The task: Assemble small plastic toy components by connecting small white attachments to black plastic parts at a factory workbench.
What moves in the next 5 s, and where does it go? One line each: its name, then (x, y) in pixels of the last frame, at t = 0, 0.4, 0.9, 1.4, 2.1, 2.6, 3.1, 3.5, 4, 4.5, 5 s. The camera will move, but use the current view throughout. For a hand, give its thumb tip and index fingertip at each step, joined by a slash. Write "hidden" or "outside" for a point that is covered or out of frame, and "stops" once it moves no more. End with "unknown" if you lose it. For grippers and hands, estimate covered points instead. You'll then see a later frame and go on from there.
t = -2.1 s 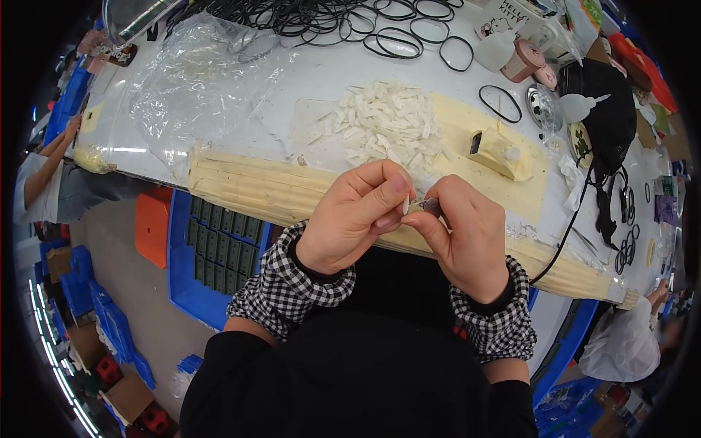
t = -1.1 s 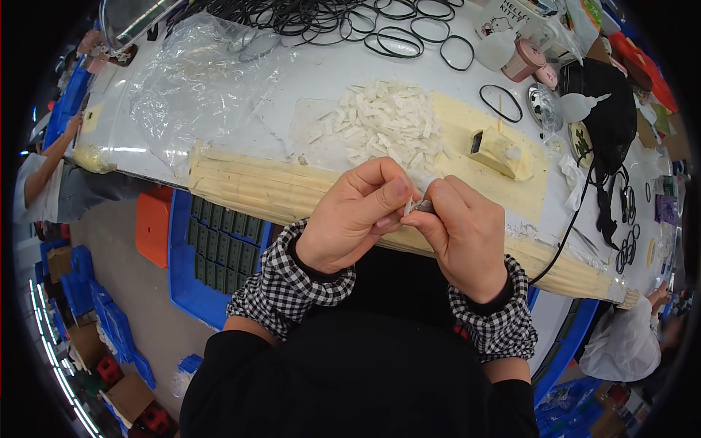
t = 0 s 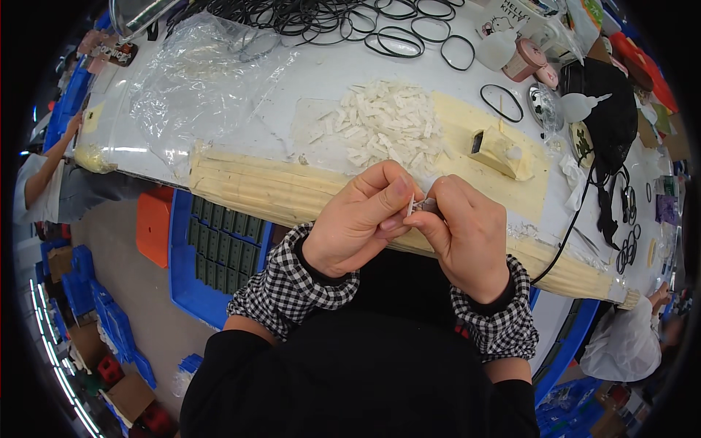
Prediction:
small metal trimming blade: (428, 205) (429, 205) (426, 208) (444, 188) (464, 197) (434, 195) (429, 198) (429, 202) (429, 202) (430, 203) (468, 185)
small white plastic piece: hidden hidden hidden (371, 168) (427, 181) (413, 196) (413, 199) (412, 199) (412, 201) (413, 203) (392, 176)
handful of white plastic pieces: hidden hidden hidden (364, 190) (382, 184) hidden hidden hidden hidden hidden hidden
left hand: (399, 176)/(408, 194) (401, 178)/(410, 196) (400, 178)/(409, 196) (362, 145)/(383, 163) (409, 174)/(423, 175) (402, 171)/(412, 190) (405, 176)/(410, 192) (405, 176)/(411, 192) (403, 178)/(411, 193) (405, 178)/(411, 195) (382, 156)/(385, 173)
right hand: (399, 221)/(433, 209) (400, 221)/(434, 209) (403, 222)/(433, 208) (437, 192)/(444, 186) (437, 194)/(443, 184) (404, 213)/(437, 199) (405, 212)/(437, 204) (404, 216)/(435, 205) (403, 218)/(436, 206) (404, 218)/(434, 206) (458, 185)/(468, 176)

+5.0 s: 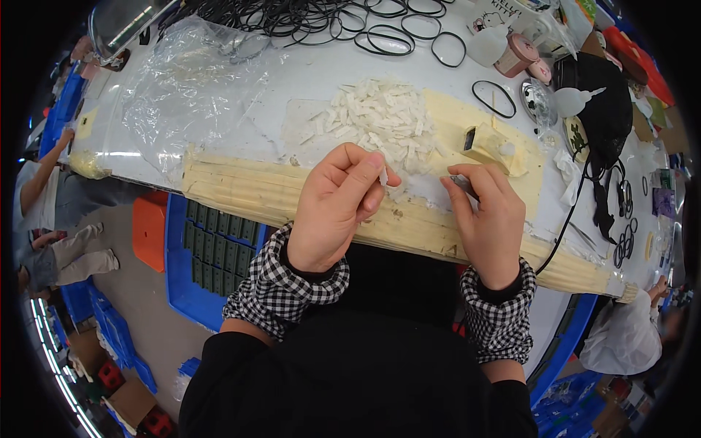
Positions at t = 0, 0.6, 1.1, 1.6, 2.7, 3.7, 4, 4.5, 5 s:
small metal trimming blade: (461, 183) (448, 178) (456, 197) (464, 197) (427, 197) (423, 202) (421, 203) (420, 207) (420, 210)
small white plastic piece: hidden (373, 170) (398, 177) (421, 184) (407, 197) (404, 206) (404, 207) stops
handful of white plastic pieces: hidden (365, 190) (356, 167) (383, 194) hidden hidden hidden hidden hidden
left hand: (373, 156)/(376, 173) (376, 154)/(393, 152) (381, 159)/(396, 149) (410, 187)/(427, 179) (395, 182)/(413, 186) (393, 187)/(412, 190) (392, 188)/(412, 192) (394, 189)/(411, 194) (394, 193)/(410, 198)
right hand: (451, 183)/(461, 174) (457, 185)/(455, 174) (446, 199)/(452, 190) (434, 190)/(439, 182) (400, 212)/(435, 202) (396, 217)/(427, 206) (396, 221)/(424, 207) unknown

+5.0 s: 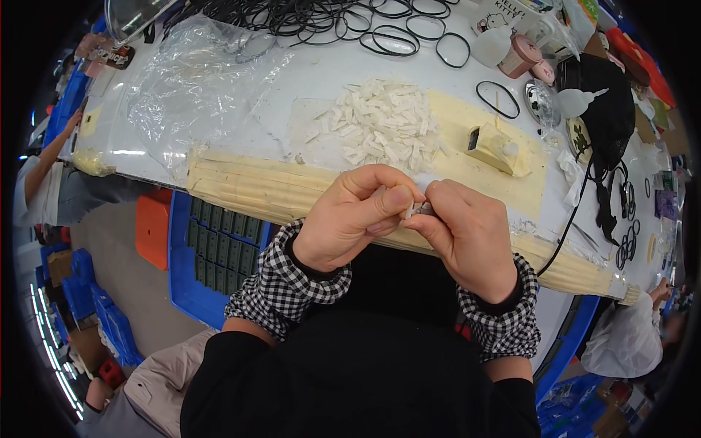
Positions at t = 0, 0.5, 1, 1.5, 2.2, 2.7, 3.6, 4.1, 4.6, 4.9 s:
small metal trimming blade: (424, 208) (412, 198) (423, 189) (455, 187) (436, 188) (452, 195) (421, 201) stops
small white plastic piece: hidden hidden hidden (420, 175) (410, 188) (416, 192) (402, 206) stops
left hand: (398, 191)/(414, 196) (356, 146)/(373, 152) (370, 154)/(382, 146) (407, 176)/(412, 164) (396, 167)/(410, 184) (398, 174)/(414, 181) (401, 179)/(402, 193) (397, 183)/(398, 196) stops
right hand: (404, 224)/(433, 211) (416, 202)/(416, 193) (422, 196)/(427, 184) (426, 184)/(433, 173) (409, 202)/(432, 188) (418, 203)/(425, 205) (399, 216)/(437, 207) stops

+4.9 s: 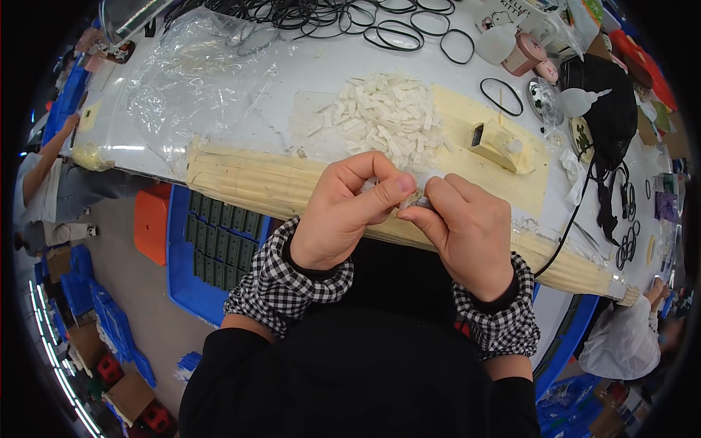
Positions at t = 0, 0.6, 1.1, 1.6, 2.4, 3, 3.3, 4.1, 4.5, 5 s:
small metal trimming blade: (423, 201) (402, 205) (405, 200) (458, 205) (431, 195) (423, 198) (423, 198) (422, 204) (468, 175) (419, 180)
small white plastic piece: (406, 201) (373, 158) hidden hidden hidden hidden hidden hidden hidden hidden
small white plastic piece: hidden hidden hidden (423, 172) (410, 195) (406, 199) (404, 202) (405, 205) (383, 172) hidden
handful of white plastic pieces: (369, 184) hidden hidden (398, 191) hidden hidden hidden hidden hidden hidden
left hand: (401, 178)/(399, 192) (356, 137)/(358, 155) (356, 139)/(360, 149) (397, 158)/(417, 170) (402, 167)/(406, 186) (400, 172)/(400, 189) (402, 175)/(399, 191) (404, 178)/(399, 194) (376, 154)/(384, 167) (364, 142)/(382, 138)
right hand: (400, 214)/(437, 206) (408, 208)/(411, 200) (411, 206)/(411, 194) (434, 183)/(442, 175) (405, 209)/(437, 201) (403, 213)/(432, 201) (403, 214)/(431, 201) (401, 218)/(432, 208) (436, 185)/(456, 183) (412, 186)/(425, 179)

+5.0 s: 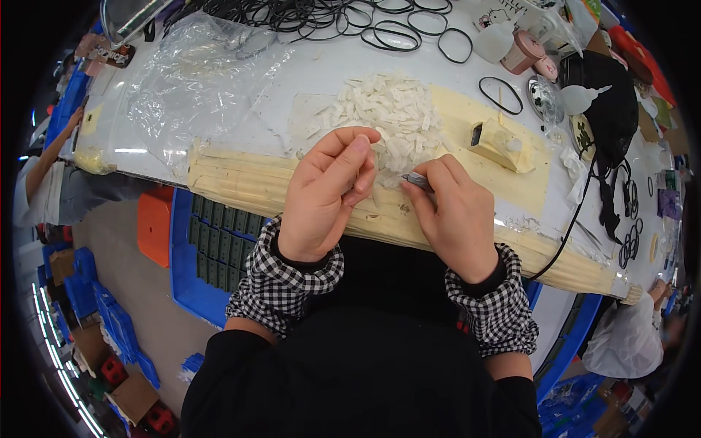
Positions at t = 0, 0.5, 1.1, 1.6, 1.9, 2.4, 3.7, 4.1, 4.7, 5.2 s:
small metal trimming blade: (417, 181) (426, 187) (422, 200) (423, 202) (425, 201) (422, 203) (464, 172) (430, 170) (457, 193) (427, 199)
small white plastic piece: hidden (403, 190) (406, 203) (406, 203) (406, 204) (407, 205) (391, 181) hidden hidden hidden
small white plastic piece: hidden hidden hidden hidden hidden hidden hidden hidden (412, 188) (406, 203)
handful of white plastic pieces: hidden hidden hidden hidden hidden hidden (356, 175) (351, 186) (370, 179) hidden
left hand: (361, 144)/(379, 139) (394, 166)/(406, 178) (401, 178)/(404, 197) (399, 177)/(403, 196) (401, 177)/(405, 196) (402, 179)/(403, 199) (386, 164)/(388, 173) (366, 146)/(379, 142) (398, 172)/(408, 177) (399, 173)/(401, 198)
right hand: (411, 186)/(424, 180) (402, 206)/(425, 189) (397, 217)/(425, 202) (398, 219)/(424, 202) (398, 219)/(425, 203) (399, 219)/(420, 203) (449, 174)/(459, 171) (427, 174)/(432, 169) (417, 194)/(421, 187) (402, 215)/(435, 201)

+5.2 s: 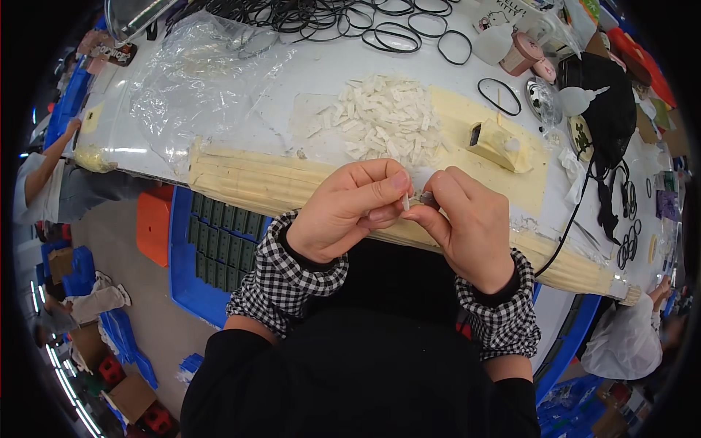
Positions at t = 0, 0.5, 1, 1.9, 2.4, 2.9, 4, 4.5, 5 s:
small metal trimming blade: (426, 198) (422, 200) (418, 204) (420, 206) (438, 193) (423, 203) (477, 179) (429, 168) (429, 168)
small white plastic piece: (405, 201) (404, 207) (402, 210) (404, 209) (396, 192) (406, 209) (388, 180) hidden hidden
left hand: (399, 172)/(400, 196) (401, 180)/(400, 199) (400, 183)/(395, 203) (400, 183)/(396, 203) (390, 168)/(387, 189) (402, 179)/(393, 203) (380, 156)/(384, 175) (360, 140)/(385, 153) (361, 139)/(387, 151)
right hand: (402, 214)/(434, 200) (400, 217)/(432, 204) (398, 220)/(430, 208) (400, 222)/(429, 210) (409, 214)/(442, 204) (398, 224)/(430, 209) (441, 182)/(457, 178) (425, 174)/(434, 167) (424, 172)/(432, 163)

